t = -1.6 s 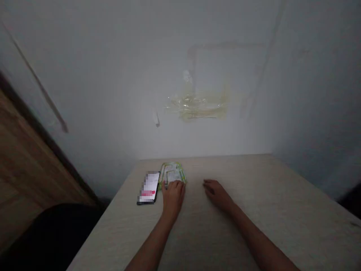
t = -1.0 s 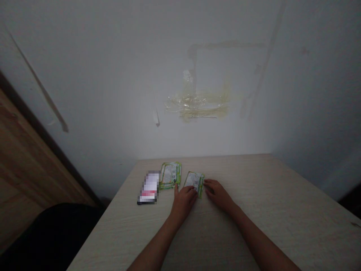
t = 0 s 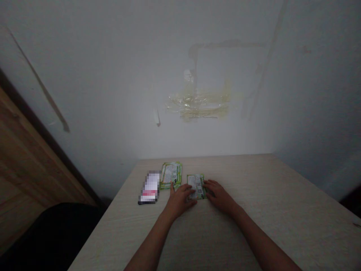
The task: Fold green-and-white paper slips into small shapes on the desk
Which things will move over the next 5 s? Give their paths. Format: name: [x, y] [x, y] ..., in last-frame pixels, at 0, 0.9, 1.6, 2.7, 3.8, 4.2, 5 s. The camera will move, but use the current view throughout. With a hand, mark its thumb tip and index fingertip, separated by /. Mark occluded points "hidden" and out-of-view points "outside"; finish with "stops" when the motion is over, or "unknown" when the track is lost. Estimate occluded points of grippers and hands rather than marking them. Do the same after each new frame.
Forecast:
left hand: [196, 203]/[196, 192] [196, 201]/[195, 192] [195, 194]/[195, 188] [193, 193]/[196, 191] [195, 195]/[198, 191] stops

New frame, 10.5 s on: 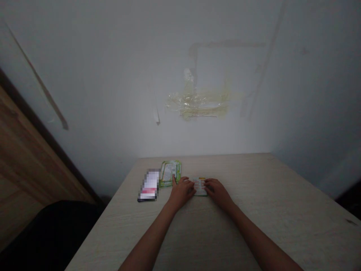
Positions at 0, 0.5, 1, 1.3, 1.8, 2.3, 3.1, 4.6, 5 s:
right hand: [206, 188]/[203, 185] [207, 185]/[204, 185] [207, 187]/[204, 188] [209, 188]/[206, 185] [209, 181]/[210, 180] [209, 181]/[209, 179] [210, 190]/[209, 184] [208, 190]/[211, 186] [207, 185]/[210, 182]

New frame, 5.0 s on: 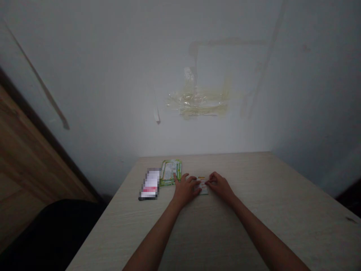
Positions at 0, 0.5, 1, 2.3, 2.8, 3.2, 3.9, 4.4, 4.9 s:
right hand: [208, 183]/[210, 181] [206, 177]/[209, 175] [206, 175]/[209, 175] [208, 187]/[207, 182] [209, 190]/[208, 186] [208, 191]/[209, 187] [207, 188]/[209, 184] [206, 181]/[207, 179] [205, 176]/[206, 174]

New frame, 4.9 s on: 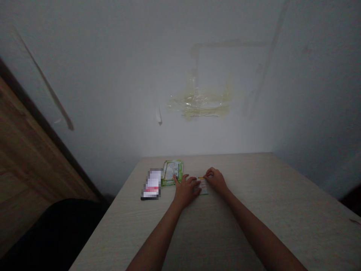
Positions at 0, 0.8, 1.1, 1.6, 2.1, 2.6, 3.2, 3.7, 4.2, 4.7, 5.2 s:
right hand: [206, 177]/[207, 175] [207, 181]/[206, 180] [208, 183]/[206, 182] [208, 189]/[208, 187] [211, 196]/[208, 194] [211, 190]/[209, 187] [209, 189]/[206, 189] [206, 183]/[205, 183] [204, 178]/[202, 178] [206, 180]/[204, 179] [206, 183]/[205, 183]

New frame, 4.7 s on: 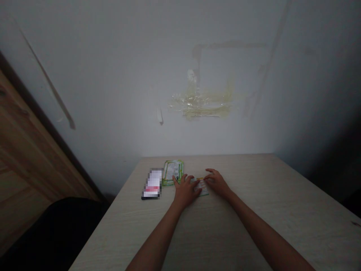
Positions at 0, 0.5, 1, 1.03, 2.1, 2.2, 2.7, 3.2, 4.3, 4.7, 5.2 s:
right hand: [206, 180]/[204, 180] [206, 183]/[205, 183] [208, 188]/[207, 189] [208, 189]/[207, 189] [210, 192]/[210, 192] [210, 193]/[210, 193] [208, 187]/[207, 187] [206, 179]/[205, 178] [206, 181]/[206, 181] [207, 185]/[207, 186] [209, 192]/[209, 192]

